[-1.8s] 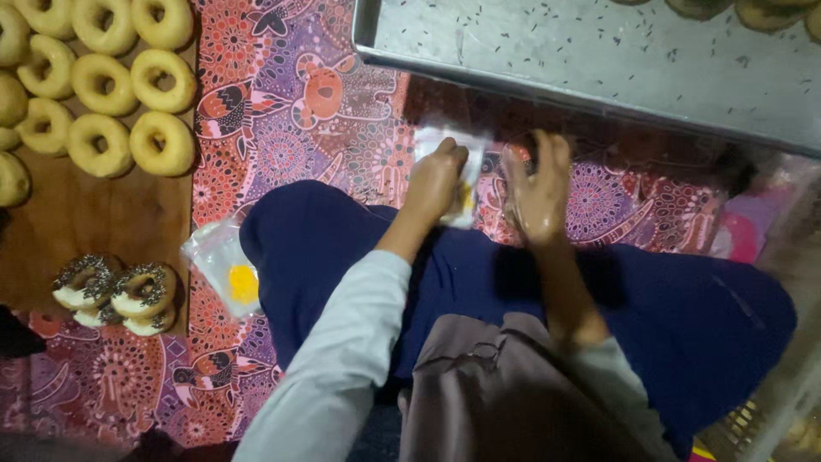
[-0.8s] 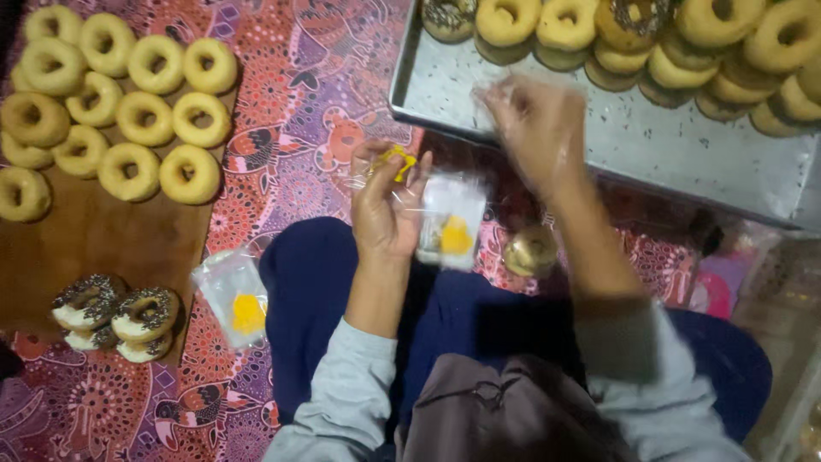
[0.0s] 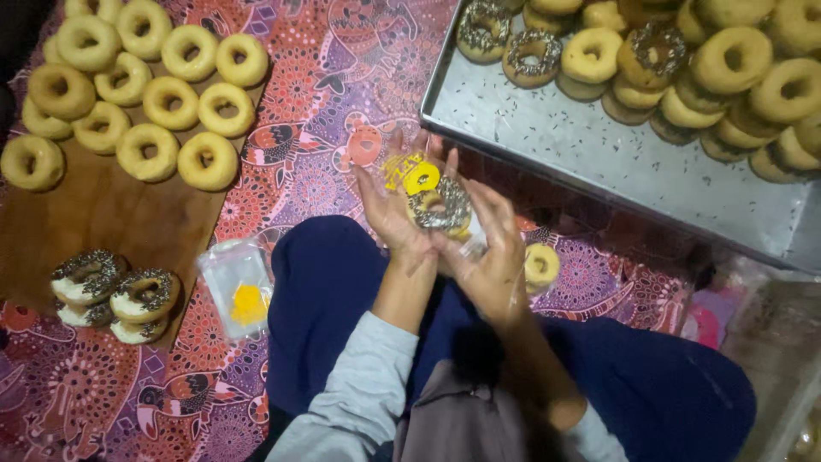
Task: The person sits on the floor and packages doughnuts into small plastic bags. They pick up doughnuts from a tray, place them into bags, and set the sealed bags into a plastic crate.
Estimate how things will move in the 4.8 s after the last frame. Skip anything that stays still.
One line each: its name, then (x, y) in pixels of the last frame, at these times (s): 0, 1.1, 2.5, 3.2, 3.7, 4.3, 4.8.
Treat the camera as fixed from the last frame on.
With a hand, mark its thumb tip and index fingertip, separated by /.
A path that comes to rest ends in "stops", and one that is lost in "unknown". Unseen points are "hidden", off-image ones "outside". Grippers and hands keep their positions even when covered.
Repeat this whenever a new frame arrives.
doughnut in a sealed clear bag: (539, 266) (539, 266) (539, 266) (568, 236) (540, 252) (754, 310) outside
clear bag with yellow logo: (423, 190) (377, 331) (506, 254) (567, 230) (538, 247) (745, 297) (818, 246)
chocolate sprinkle doughnut: (439, 208) (375, 342) (507, 255) (568, 230) (540, 247) (747, 297) (819, 246)
clear bag with yellow logo: (472, 218) (472, 218) (472, 218) (472, 218) (472, 218) (472, 218) (424, 205)
left hand: (366, 169)/(417, 142) (364, 299)/(368, 289) (485, 254)/(475, 258) (544, 242)/(535, 239) (497, 237)/(507, 242) (642, 269)/(635, 278) (411, 188)/(426, 166)
right hand: (448, 234)/(469, 179) (369, 311)/(354, 289) (521, 254)/(517, 244) (565, 231)/(608, 205) (551, 245)/(542, 232) (753, 321)/(772, 298) (810, 241)/(814, 241)

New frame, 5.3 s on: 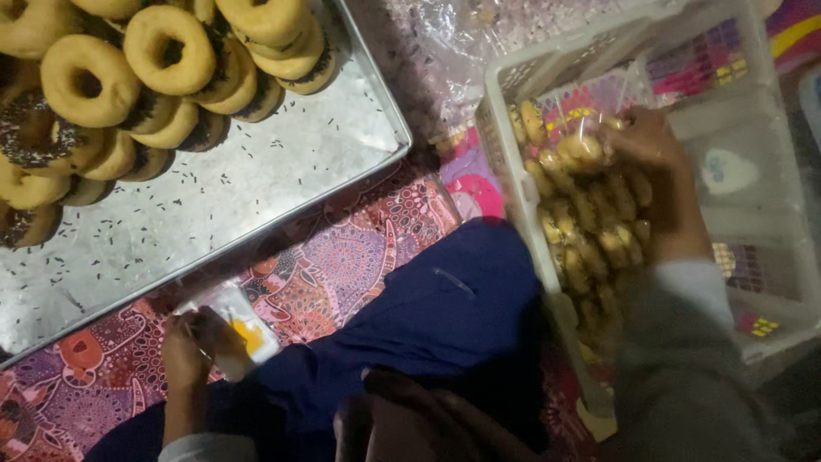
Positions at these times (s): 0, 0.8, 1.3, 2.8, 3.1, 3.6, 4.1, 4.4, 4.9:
clear bag with yellow logo: (231, 329) (227, 321) (229, 369) (117, 363) (112, 433) outside outside outside outside
chocolate sprinkle doughnut: (89, 81) (89, 81) (89, 81) (132, 386) outside outside outside outside outside
left hand: (207, 319)/(199, 313) (247, 325)/(249, 307) (245, 343)/(212, 311) (100, 350)/(146, 277) (226, 445)/(153, 431) outside outside outside outside
right hand: (590, 133)/(615, 125) (538, 179)/(556, 154) (277, 351)/(264, 333) (196, 352)/(175, 305) (204, 395)/(172, 347) outside outside (186, 454)/(172, 424) (209, 461)/(204, 457)

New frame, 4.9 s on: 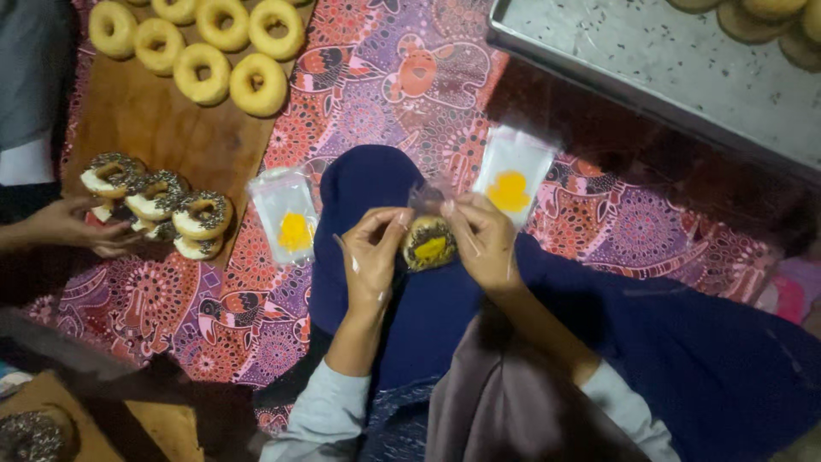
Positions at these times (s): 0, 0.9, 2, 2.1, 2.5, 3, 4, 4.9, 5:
clear bag with yellow logo: (428, 234) (417, 236) (535, 196) (580, 185) hidden hidden (595, 222) stops
chocolate sprinkle doughnut: (428, 244) (420, 245) (537, 200) (580, 185) hidden hidden (595, 222) stops
clear bag with yellow logo: (513, 176) (513, 176) (513, 176) (534, 155) (556, 140) (692, 102) (575, 34) (536, 129) (496, 176)
chocolate sprinkle doughnut: hidden hidden hidden hidden hidden hidden (671, 42) (551, 132) (517, 193)
left hand: (401, 213)/(408, 209) (403, 218)/(399, 195) (509, 184)/(501, 179) (531, 156)/(529, 141) (556, 161)/(558, 145) (631, 158)/(649, 124) (545, 20)/outside (543, 221)/(555, 173) (489, 208)/(501, 192)
right hand: (452, 209)/(443, 202) (440, 206)/(435, 195) (548, 186)/(544, 174) (592, 176)/(582, 174) (586, 145)/(592, 138) (628, 150)/(653, 108) (609, 132)/(655, 69) (555, 176)/(570, 122) (524, 196)/(522, 164)

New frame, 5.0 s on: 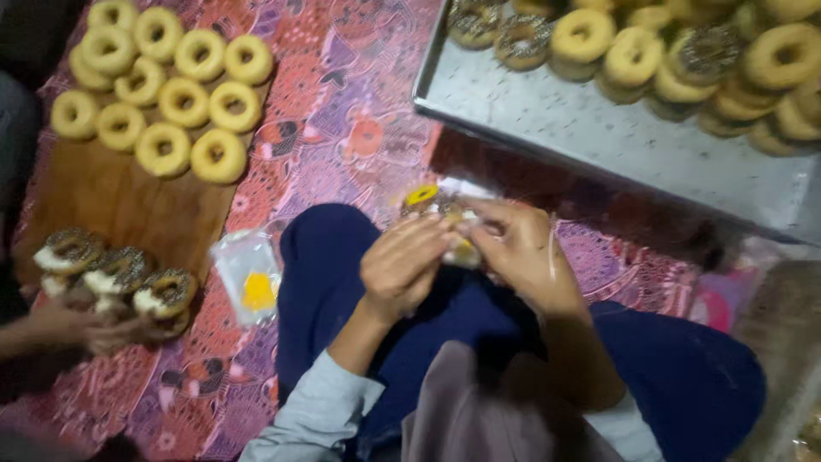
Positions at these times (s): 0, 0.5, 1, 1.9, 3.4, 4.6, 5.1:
clear bag with yellow logo: (436, 216) (378, 281) (388, 258) (411, 246) hidden hidden (537, 248)
chocolate sprinkle doughnut: (452, 228) (385, 288) (394, 264) (411, 248) hidden hidden (537, 248)
clear bag with yellow logo: (470, 212) (470, 212) (470, 212) (470, 212) (524, 155) (466, 163) (381, 267)
chocolate sprinkle doughnut: (704, 54) (704, 54) (704, 54) (704, 54) (704, 54) (469, 176) (376, 282)
left hand: (438, 243)/(444, 229) (362, 251)/(366, 243) (356, 262)/(356, 249) (394, 253)/(389, 259) (517, 121)/(500, 99) (494, 229)/(463, 171) (357, 252)/(365, 247)
right hand: (467, 231)/(464, 203) (377, 271)/(369, 253) (413, 272)/(411, 244) (441, 245)/(443, 237) (548, 160)/(548, 144) (476, 198)/(491, 150) (384, 277)/(384, 270)

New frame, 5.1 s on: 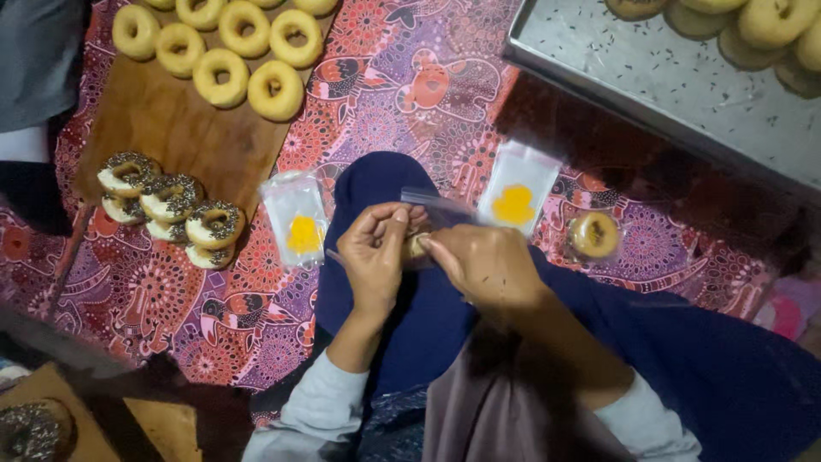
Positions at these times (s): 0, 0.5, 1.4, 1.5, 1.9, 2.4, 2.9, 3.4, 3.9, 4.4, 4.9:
clear bag with yellow logo: (593, 243) (593, 243) (593, 243) (593, 243) (586, 221) (579, 202) outside outside outside outside outside
chocolate sprinkle doughnut: (593, 243) (593, 243) (593, 243) (593, 243) (586, 221) (579, 202) outside outside outside outside outside
clear bag with yellow logo: (595, 234) (595, 234) (595, 234) (595, 234) (590, 215) (585, 198) outside outside outside outside outside
chocolate sprinkle doughnut: (595, 234) (595, 234) (595, 234) (595, 234) (590, 215) (585, 198) outside outside outside outside outside
clear bag with yellow logo: (423, 231) (417, 228) (433, 213) (441, 213) (617, 192) (605, 190) outside outside stops
chocolate sprinkle doughnut: (417, 246) (416, 234) (435, 211) (443, 212) (618, 189) (608, 189) outside outside stops
clear bag with yellow logo: (518, 189) (518, 189) (518, 189) (518, 189) (518, 189) (518, 189) (518, 189) (483, 149) (494, 139) (503, 148) (712, 203)
left hand: (401, 213)/(408, 208) (400, 212)/(404, 199) (395, 212)/(393, 231) (409, 214)/(404, 231) (572, 182)/(553, 177) (563, 191)/(566, 186) (650, 192)/(647, 182) (466, 126)/(472, 106) (473, 125)/(480, 114) (482, 146)/(492, 140) (669, 205)/(704, 191)
right hand: (429, 243)/(430, 236) (481, 192)/(482, 162) (456, 210)/(458, 223) (457, 221)/(463, 230) (624, 193)/(618, 193) (597, 170)/(608, 152) outside outside outside outside outside

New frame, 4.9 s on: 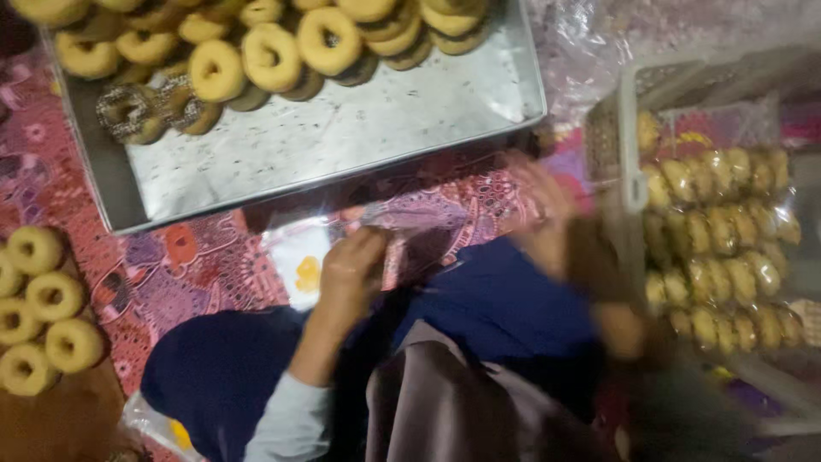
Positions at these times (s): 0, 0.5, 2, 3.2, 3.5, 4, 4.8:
clear bag with yellow logo: (378, 254) (324, 256) (181, 270) (186, 439) (200, 423) (195, 400) (372, 252)
chocolate sprinkle doughnut: (216, 71) (216, 71) (198, 273) outside (169, 455) (161, 425) (369, 253)
clear bag with yellow logo: (300, 261) (300, 261) (300, 261) (300, 261) (300, 261) (300, 261) (336, 253)
left hand: (374, 261)/(382, 240) (335, 223)/(313, 200) (203, 264)/(233, 205) (209, 421)/(206, 406) (197, 432)/(189, 422) (197, 410)/(207, 404) (327, 235)/(326, 227)
right hand: (517, 206)/(516, 176) (372, 252)/(354, 223) (261, 277)/(249, 229) (222, 382)/(201, 368) (260, 396)/(251, 367) (241, 364)/(239, 366) (385, 222)/(397, 210)

